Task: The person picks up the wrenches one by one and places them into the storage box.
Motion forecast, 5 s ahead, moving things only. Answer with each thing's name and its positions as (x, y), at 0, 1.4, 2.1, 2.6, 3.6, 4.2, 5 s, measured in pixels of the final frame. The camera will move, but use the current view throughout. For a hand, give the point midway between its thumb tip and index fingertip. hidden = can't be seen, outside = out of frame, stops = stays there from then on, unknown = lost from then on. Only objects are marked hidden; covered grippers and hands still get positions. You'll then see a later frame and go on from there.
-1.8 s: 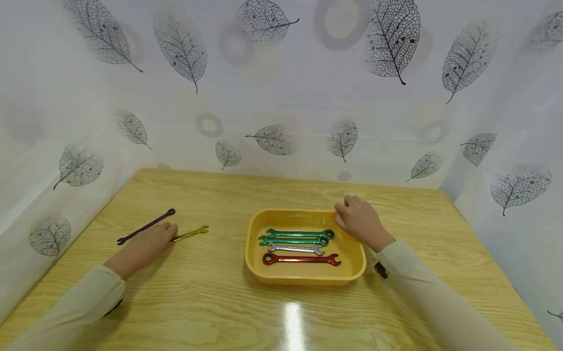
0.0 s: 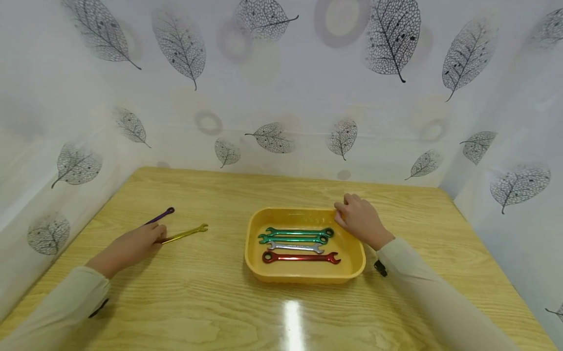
gold wrench: (180, 236) (179, 236) (179, 235) (179, 236) (178, 232) (178, 229) (177, 224)
left hand: (161, 246) (164, 248) (163, 246) (164, 246) (162, 240) (162, 235) (163, 230)

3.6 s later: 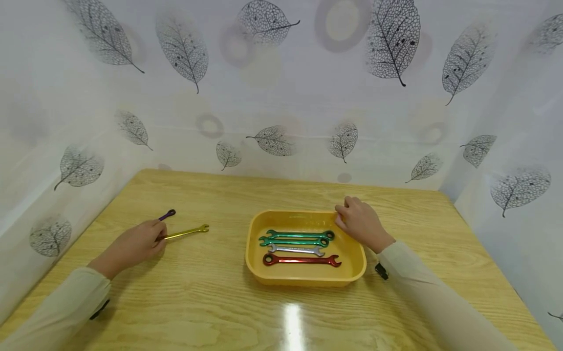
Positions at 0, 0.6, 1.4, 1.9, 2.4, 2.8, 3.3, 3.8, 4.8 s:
gold wrench: (179, 235) (179, 232) (178, 227) (182, 224) (197, 217) (219, 216) (245, 216) (276, 225) (305, 243)
left hand: (163, 242) (163, 238) (164, 232) (168, 228) (181, 222) (203, 220) (231, 219) (260, 226) (291, 239)

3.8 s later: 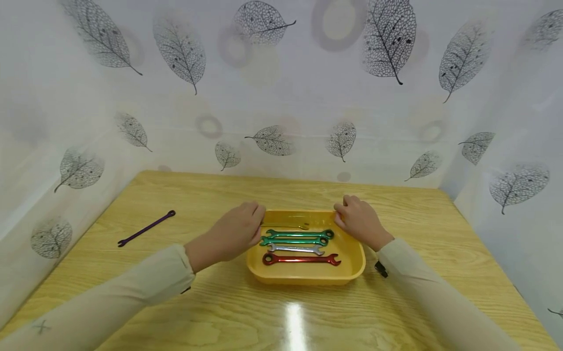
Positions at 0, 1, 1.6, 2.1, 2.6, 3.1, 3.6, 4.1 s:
gold wrench: (274, 225) (304, 243) (312, 250) (316, 255) (315, 258) (313, 263) (310, 268) (308, 270)
left hand: (258, 226) (290, 239) (300, 247) (306, 254) (309, 256) (305, 258) (301, 264) (308, 256)

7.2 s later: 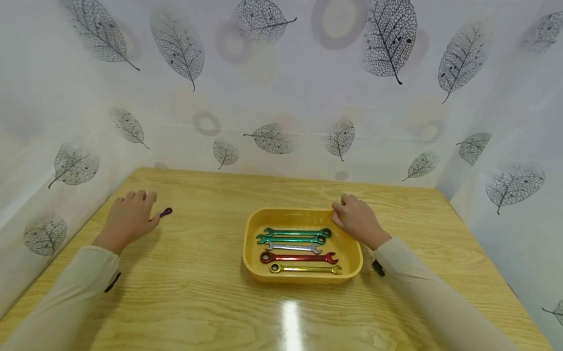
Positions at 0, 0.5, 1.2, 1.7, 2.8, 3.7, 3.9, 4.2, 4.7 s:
purple wrench: (162, 214) (162, 214) (151, 221) stops
left hand: (153, 209) (154, 216) (155, 221) (155, 223) (149, 224) (145, 228) stops

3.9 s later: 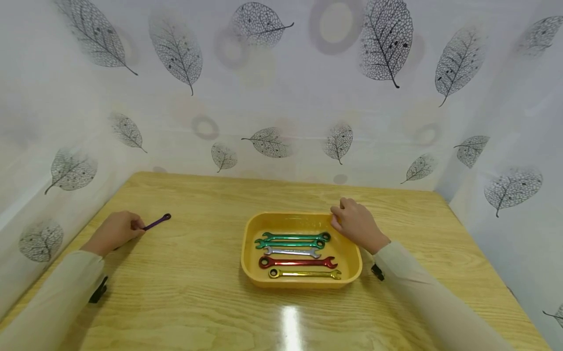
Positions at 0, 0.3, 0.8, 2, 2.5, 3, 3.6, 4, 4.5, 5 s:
purple wrench: (145, 228) (145, 229) (145, 227) (142, 224) (139, 220) (141, 215) (165, 206) (189, 205) (228, 207) (262, 213)
left hand: (142, 233) (142, 234) (142, 233) (142, 228) (140, 224) (142, 219) (164, 210) (188, 209) (226, 210) (258, 216)

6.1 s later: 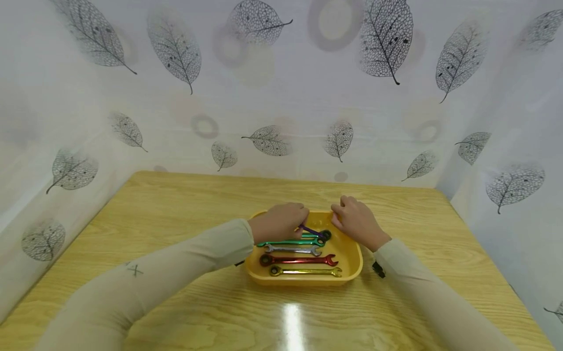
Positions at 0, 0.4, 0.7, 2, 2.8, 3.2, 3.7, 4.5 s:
purple wrench: (303, 227) (309, 230) (311, 235) (303, 248) (300, 251) (299, 252) stops
left hand: (299, 230) (303, 231) (305, 236) (299, 248) (297, 249) (298, 250) (295, 249) (298, 241)

